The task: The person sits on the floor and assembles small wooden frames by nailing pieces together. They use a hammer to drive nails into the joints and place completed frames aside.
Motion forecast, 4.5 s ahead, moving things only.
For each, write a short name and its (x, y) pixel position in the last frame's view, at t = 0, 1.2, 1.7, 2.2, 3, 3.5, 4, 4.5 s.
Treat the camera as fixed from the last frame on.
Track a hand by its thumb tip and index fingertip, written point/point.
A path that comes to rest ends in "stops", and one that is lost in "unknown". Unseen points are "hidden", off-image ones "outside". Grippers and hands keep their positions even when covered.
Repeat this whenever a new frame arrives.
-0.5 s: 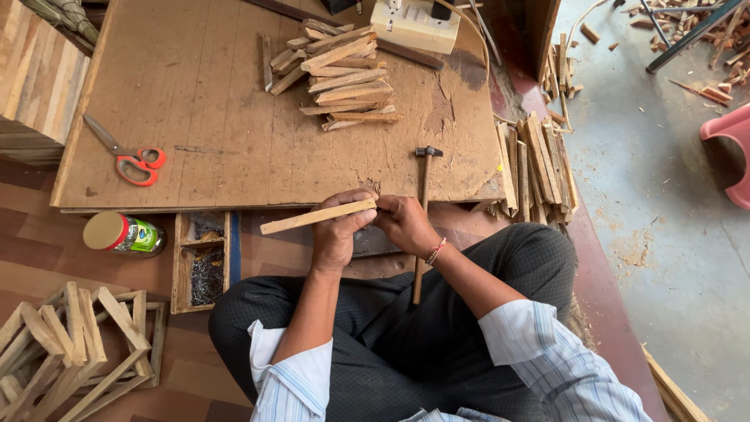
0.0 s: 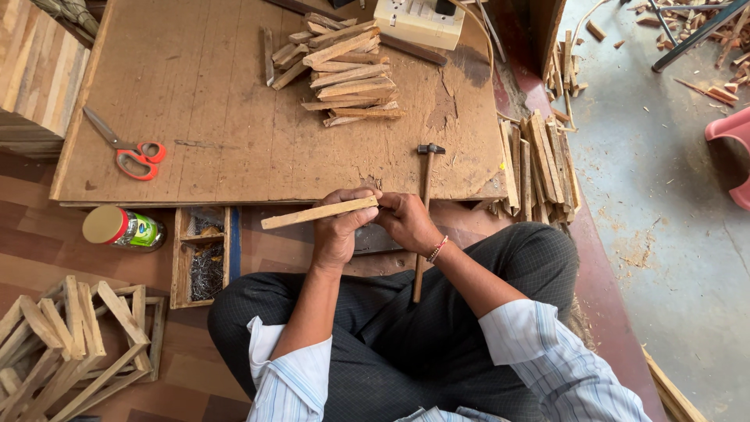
small wooden-handled hammer: (423, 213) (425, 201) (431, 204) (427, 214) (426, 215) (405, 233) stops
L-shaped wooden frame piece: (320, 212) (326, 201) (323, 202) (321, 201) (319, 205) (345, 185) (467, 102) (471, 107)
left hand: (369, 210)/(368, 197) (371, 191)/(363, 187) (370, 193)/(364, 188) (368, 192)/(362, 188) (362, 190)/(359, 177) (363, 172)/(366, 169) (340, 99)/(340, 76) (353, 113)/(353, 109)
right hand: (371, 217)/(368, 207) (470, 257)/(470, 233) (475, 259)/(473, 238) (470, 261)/(469, 241) (438, 251)/(427, 260) (392, 254)/(395, 240) (458, 156)/(466, 161) (456, 142)/(463, 139)

